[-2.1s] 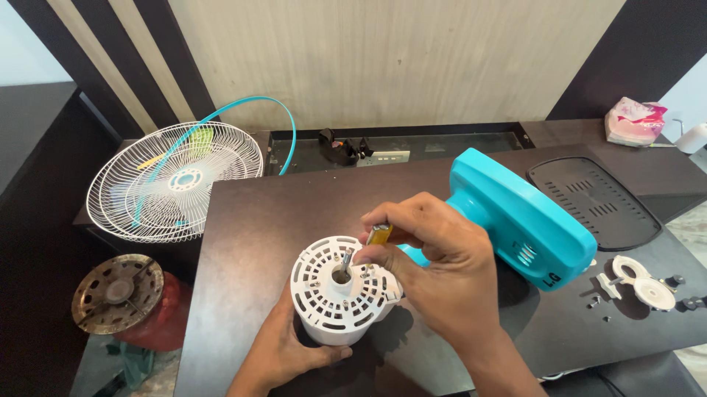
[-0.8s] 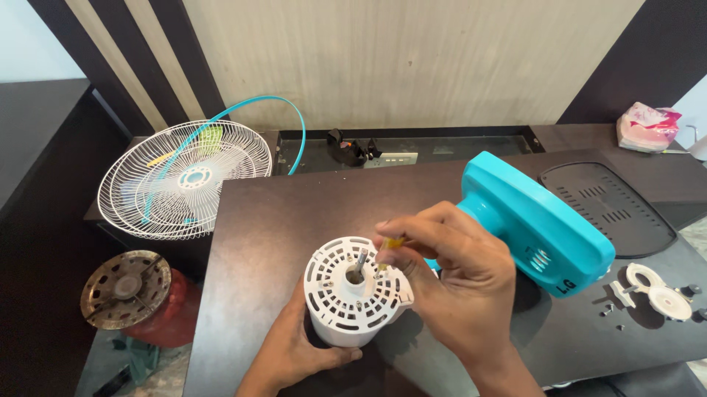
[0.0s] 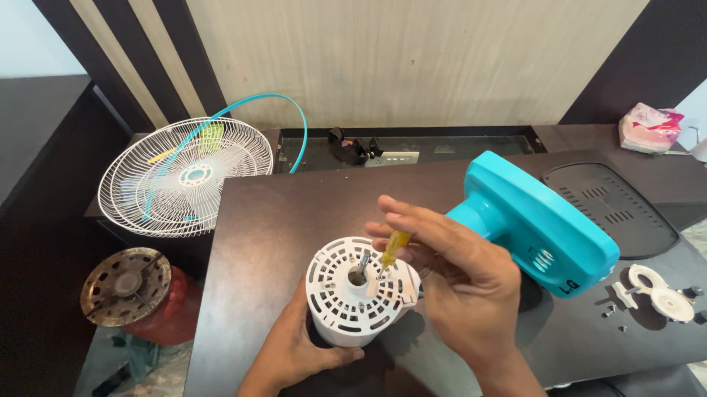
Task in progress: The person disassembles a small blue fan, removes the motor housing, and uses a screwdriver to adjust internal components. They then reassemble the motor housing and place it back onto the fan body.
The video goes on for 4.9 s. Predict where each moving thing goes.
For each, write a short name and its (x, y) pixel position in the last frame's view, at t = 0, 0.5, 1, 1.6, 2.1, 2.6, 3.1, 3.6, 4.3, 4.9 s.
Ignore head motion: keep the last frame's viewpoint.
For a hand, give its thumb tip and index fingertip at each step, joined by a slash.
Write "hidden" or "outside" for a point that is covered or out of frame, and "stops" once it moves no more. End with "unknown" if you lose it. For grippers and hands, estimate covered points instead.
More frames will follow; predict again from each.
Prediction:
right hand: (411, 257)/(396, 218) (390, 249)/(411, 218) (387, 257)/(412, 227) (383, 258)/(393, 218) (414, 244)/(404, 215) (400, 256)/(394, 227) (399, 255)/(392, 225) (398, 249)/(387, 219) (399, 243)/(375, 225) (378, 247)/(395, 224)

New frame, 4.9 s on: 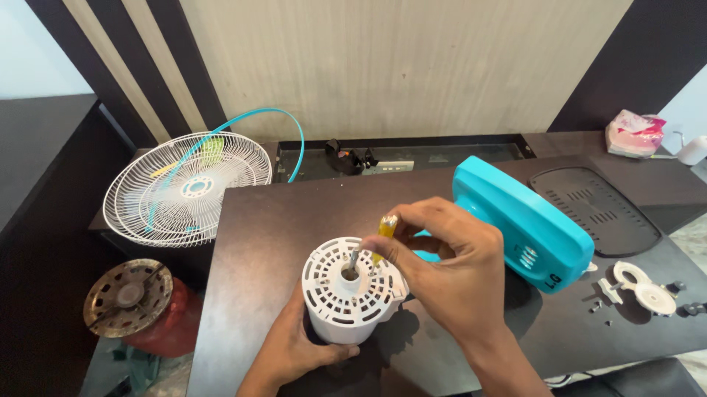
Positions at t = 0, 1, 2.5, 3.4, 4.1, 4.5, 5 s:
yellow screwdriver: (382, 239) (377, 271) (364, 293) (356, 298) (366, 285) (366, 280) (366, 287)
right hand: (365, 244)/(380, 221) (379, 275)/(372, 245) (351, 306)/(342, 255) (360, 303)/(363, 281) (379, 284)/(362, 258) (369, 282)/(369, 251) (391, 293)/(353, 264)

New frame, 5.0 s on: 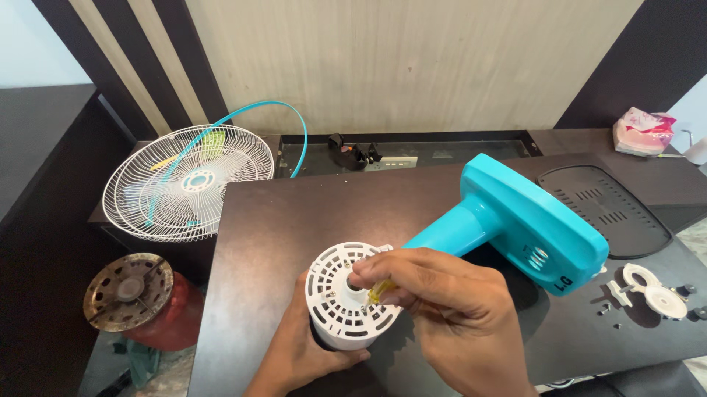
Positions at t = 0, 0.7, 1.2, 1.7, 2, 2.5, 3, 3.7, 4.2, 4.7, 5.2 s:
yellow screwdriver: (380, 291) (422, 245) (406, 250) (399, 256) (412, 247) (401, 236) (401, 248) (385, 259) (382, 253) (384, 244) (405, 241)
white fan motor housing: (352, 296) (356, 295) (357, 296) (358, 295) (356, 295) (367, 301) (368, 305) (365, 304) (364, 301) (363, 303) (359, 290)
right hand: (405, 298)/(368, 268) (420, 252)/(428, 206) (414, 256)/(403, 220) (416, 260)/(397, 230) (403, 251)/(410, 227) (407, 246)/(409, 203) (405, 253)/(398, 211) (399, 271)/(373, 226) (380, 259)/(372, 243) (367, 254)/(376, 232) (416, 235)/(424, 213)

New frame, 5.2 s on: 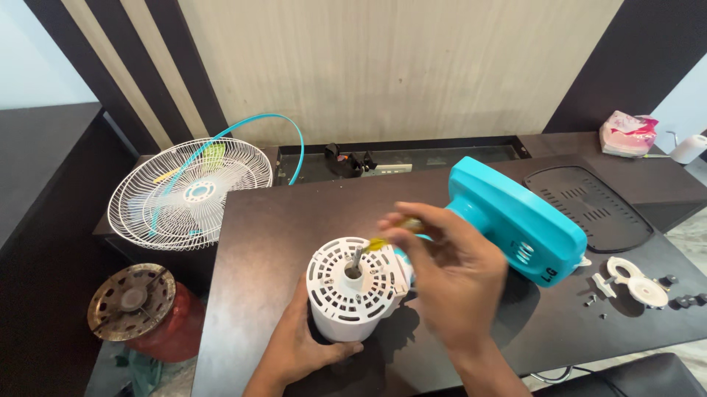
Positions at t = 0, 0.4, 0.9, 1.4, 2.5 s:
yellow screwdriver: (388, 236) (601, 340) (645, 297) (579, 301) (529, 347)
white fan motor housing: (351, 288) (348, 286) (326, 285) (306, 282) (285, 248)
blue fan base with stand: (505, 219) (505, 219) (505, 219) (493, 222) (459, 239)
left hand: (360, 349)/(325, 262) (368, 352)/(322, 265) (339, 342)/(307, 265) (344, 338)/(277, 279) (302, 301)/(281, 251)
right hand: (398, 230)/(405, 209) (640, 286)/(612, 301) outside/(630, 266) (533, 292)/(555, 268) (483, 330)/(500, 315)

